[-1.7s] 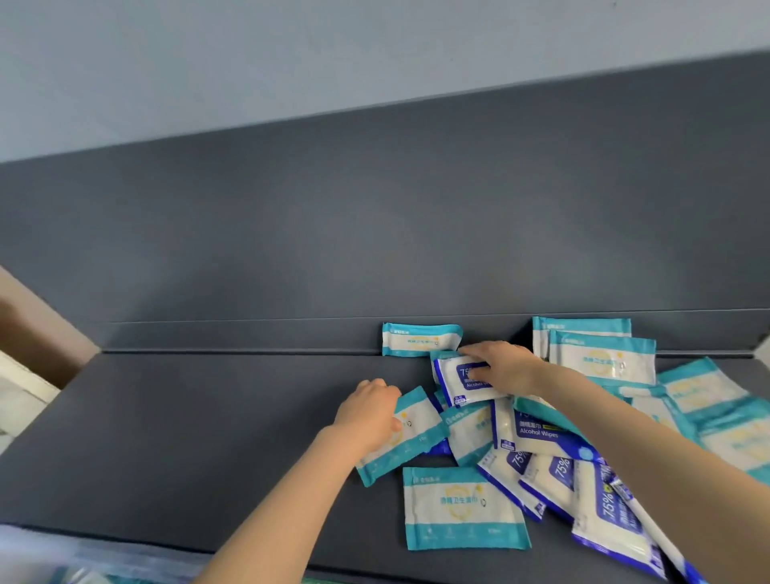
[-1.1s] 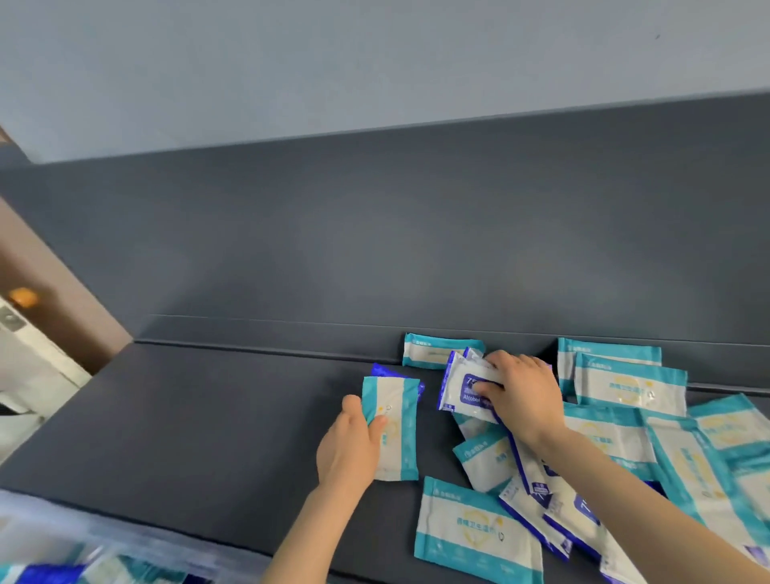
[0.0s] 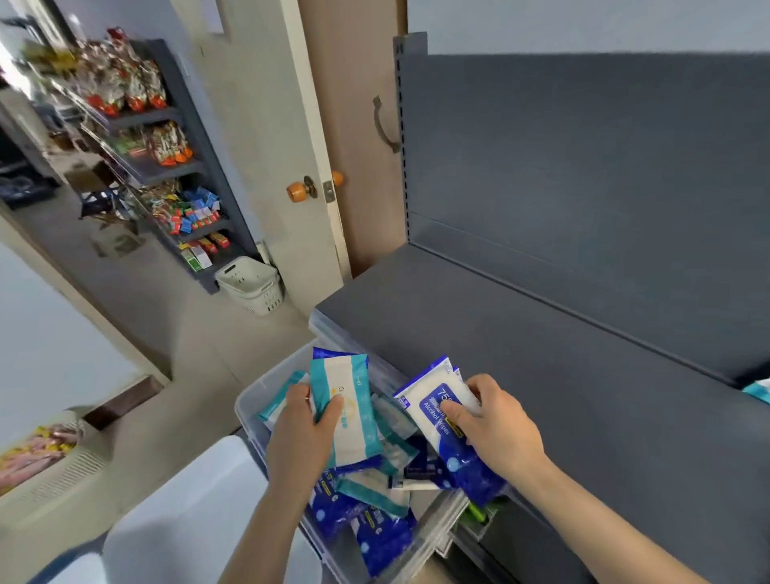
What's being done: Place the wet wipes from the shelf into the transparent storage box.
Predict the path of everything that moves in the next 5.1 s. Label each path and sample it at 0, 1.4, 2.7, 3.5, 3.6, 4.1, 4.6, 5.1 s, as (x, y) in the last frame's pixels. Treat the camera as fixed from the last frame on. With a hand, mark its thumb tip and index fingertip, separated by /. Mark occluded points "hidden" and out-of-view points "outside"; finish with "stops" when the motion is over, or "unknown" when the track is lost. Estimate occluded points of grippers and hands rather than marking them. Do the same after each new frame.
teal and blue wipe packs: (344, 407) (322, 418) (322, 418) (322, 418) (322, 418) hidden hidden hidden
teal wipe packs: outside outside outside (554, 386) (483, 389) (307, 402) (329, 449) (329, 449)
teal and blue wipe packs: outside outside outside (687, 417) (608, 410) (376, 435) (386, 434) (386, 434)
left hand: (335, 394)/(317, 395) (481, 372)/(482, 357) outside (546, 373)/(535, 374) (471, 376)/(464, 379) (289, 392)/(277, 382) (359, 366)/(358, 348) (623, 382)/(631, 365)
right hand: (446, 396)/(464, 397) (601, 431)/(600, 392) outside (714, 394)/(763, 406) (625, 388)/(652, 388) (366, 410)/(376, 395) (420, 416)/(412, 385) (713, 453)/(706, 406)

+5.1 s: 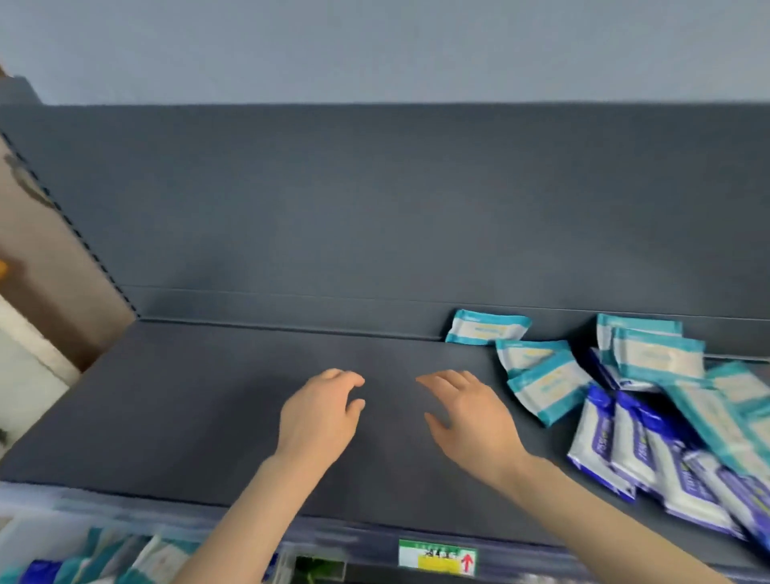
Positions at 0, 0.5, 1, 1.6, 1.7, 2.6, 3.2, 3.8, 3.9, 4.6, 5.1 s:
teal wipe pack with a blue pack: (487, 328) (501, 329) (490, 323) (591, 433) (592, 434) (358, 417) (76, 540) outside outside outside hidden
teal wipe packs: (545, 378) (532, 388) (538, 361) (582, 333) (580, 337) (415, 352) (242, 430) outside outside outside outside
left hand: (360, 389)/(364, 369) (492, 329)/(501, 306) (485, 312)/(475, 320) (612, 432)/(581, 434) (611, 430)/(582, 431) (355, 410)/(343, 408) (85, 534)/(87, 525) outside outside (194, 497)/(192, 469) (513, 421)/(506, 397)
right hand: (429, 414)/(416, 378) (555, 385)/(530, 339) (560, 358)/(572, 343) (603, 339)/(633, 334) (601, 343)/(629, 337) (424, 358)/(446, 352) (222, 450)/(246, 425) outside outside (304, 485)/(300, 437) (599, 434)/(589, 387)

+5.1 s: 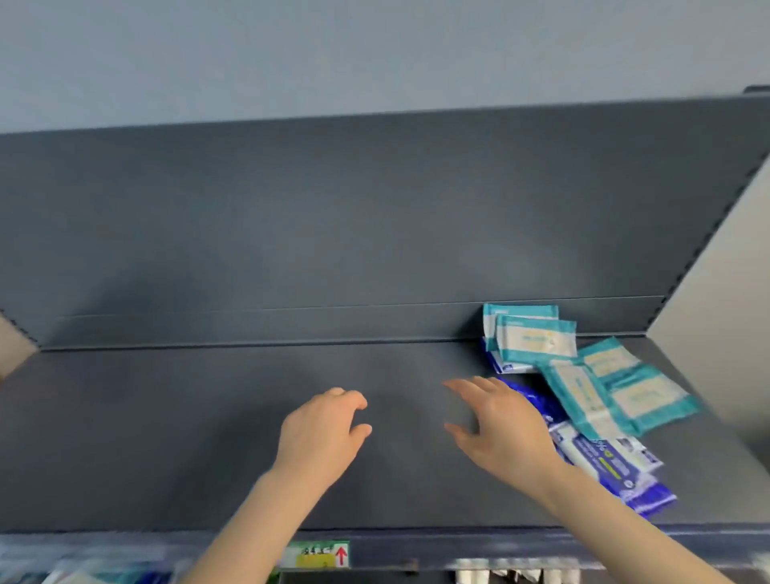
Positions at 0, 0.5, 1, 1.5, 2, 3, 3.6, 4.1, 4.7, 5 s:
blue alcohol wipe packs: (539, 407) (578, 436) (583, 431) (579, 437) (474, 434) outside outside hidden hidden hidden
teal and blue wipe packs: (586, 399) (575, 397) (578, 386) (562, 444) (476, 415) (116, 575) outside outside stops
left hand: (370, 414)/(369, 392) (545, 417)/(502, 394) (543, 427)/(503, 410) (522, 421)/(496, 419) (418, 422)/(396, 428) outside outside outside (290, 441)/(294, 409) (447, 415)/(446, 387)
right hand: (443, 418)/(439, 375) (600, 388)/(609, 363) (598, 381)/(603, 374) (586, 446)/(602, 444) (491, 413)/(501, 398) outside/(76, 556) outside outside/(51, 549) (371, 454)/(373, 400) (531, 431)/(526, 389)

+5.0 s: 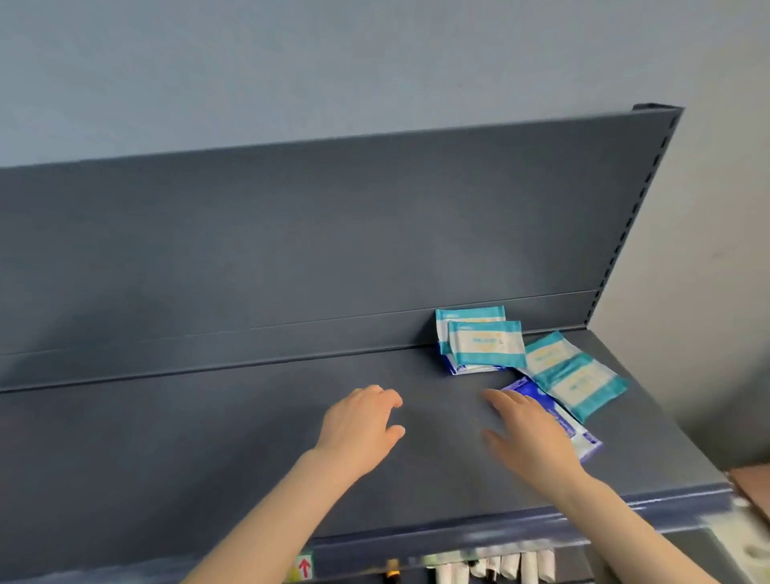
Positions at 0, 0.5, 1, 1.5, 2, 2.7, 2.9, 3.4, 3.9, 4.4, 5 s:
teal wipe pack: (487, 343) (495, 342) (474, 385) (499, 412) (484, 438) (267, 471) (173, 532) outside outside outside hidden
blue alcohol wipe pack: (559, 421) (559, 421) (559, 421) (559, 421) (540, 416) (296, 418) (192, 470) outside outside outside hidden
teal wipe packs: (571, 374) (560, 375) (568, 428) (558, 376) (546, 380) (359, 385) (273, 424) outside outside outside outside
left hand: (404, 415)/(403, 390) (500, 348)/(494, 315) (482, 395)/(475, 357) (514, 410)/(502, 394) (500, 437)/(483, 412) (276, 454)/(257, 456) (178, 512)/(155, 517) outside outside outside (9, 569)/(11, 538)
right hand: (482, 423)/(477, 385) (567, 380)/(564, 352) (575, 417)/(554, 387) (564, 362)/(555, 352) (547, 375)/(575, 369) (358, 381)/(385, 370) (272, 425)/(302, 401) (5, 577)/(60, 534) outside outside (141, 527)/(140, 472)

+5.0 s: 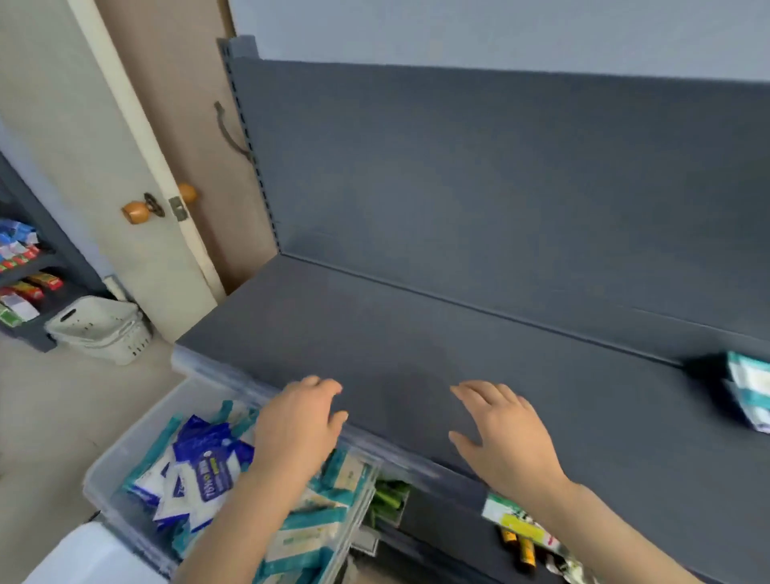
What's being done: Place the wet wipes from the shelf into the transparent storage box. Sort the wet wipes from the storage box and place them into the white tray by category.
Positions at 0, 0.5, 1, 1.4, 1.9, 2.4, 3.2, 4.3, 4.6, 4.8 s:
teal and blue wipe packs: (751, 383) (751, 383) (769, 411) (741, 460) (691, 457) (558, 422) (257, 494) hidden hidden hidden
blue alcohol wipe pack: hidden hidden hidden (726, 417) (704, 424) (607, 408) (373, 437) (353, 479) stops
stack of blue alcohol wipe packs: (207, 472) (207, 472) (207, 472) (207, 472) (207, 472) (207, 472) (207, 472) (218, 467) (223, 467) (199, 465)
blue alcohol wipe pack: hidden hidden hidden hidden hidden hidden hidden (236, 502) (235, 517) (226, 487)
left hand: (348, 401)/(345, 377) (637, 403)/(630, 383) outside outside (736, 439)/(717, 431) (589, 407)/(570, 405) (235, 492)/(216, 487) (188, 492)/(174, 481) (208, 472)/(202, 480) (176, 486)/(172, 490)
right hand: (446, 422)/(445, 375) (749, 438)/(743, 397) outside outside outside (691, 418)/(700, 407) (378, 454)/(373, 443) (258, 481)/(237, 463) (240, 486)/(234, 474) (226, 460)/(223, 458)

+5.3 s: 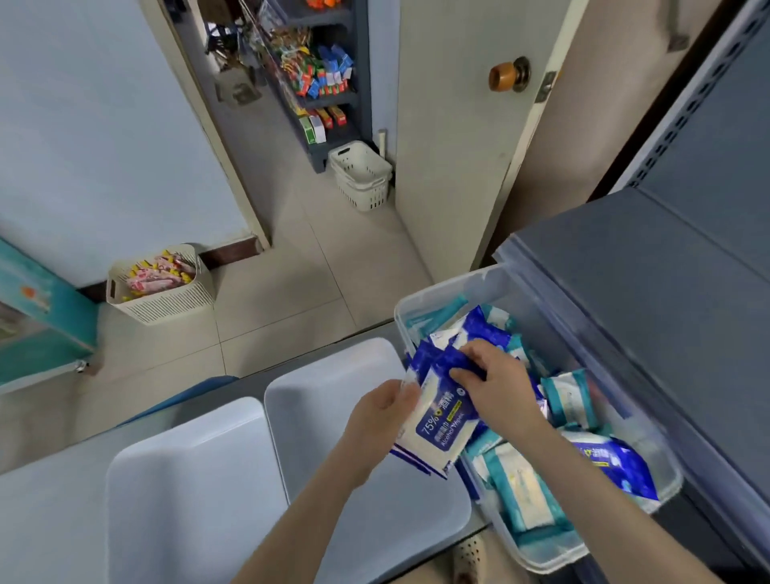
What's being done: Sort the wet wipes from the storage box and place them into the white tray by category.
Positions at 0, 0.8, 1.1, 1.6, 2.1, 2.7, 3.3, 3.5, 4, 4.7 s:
stack of blue alcohol wipe packs: (433, 415) (399, 422) (393, 418) (382, 429) (336, 421) (334, 402) (321, 381) (319, 384) (311, 389) (311, 389)
blue alcohol wipe pack: (442, 412) (400, 412) (397, 407) (386, 417) (337, 415) hidden hidden hidden hidden hidden
blue alcohol wipe packs: (475, 329) (470, 354) (470, 366) (465, 348) (406, 342) (347, 441) (321, 435) stops
left hand: (418, 382)/(421, 395) (393, 410)/(389, 418) (389, 405)/(387, 414) (379, 416)/(380, 427) (329, 422)/(318, 422) (308, 399)/(314, 399) (284, 407)/(305, 377) (291, 401)/(300, 382) (402, 409)/(413, 389) (495, 350)/(476, 344)
right hand: (452, 368)/(457, 367) (484, 358)/(471, 346) (476, 363)/(449, 343) (467, 345)/(453, 321) (412, 340)/(409, 320) (363, 438)/(345, 411) (340, 435)/(320, 413) (333, 437)/(325, 406) (476, 416)/(462, 393) (519, 375)/(504, 365)

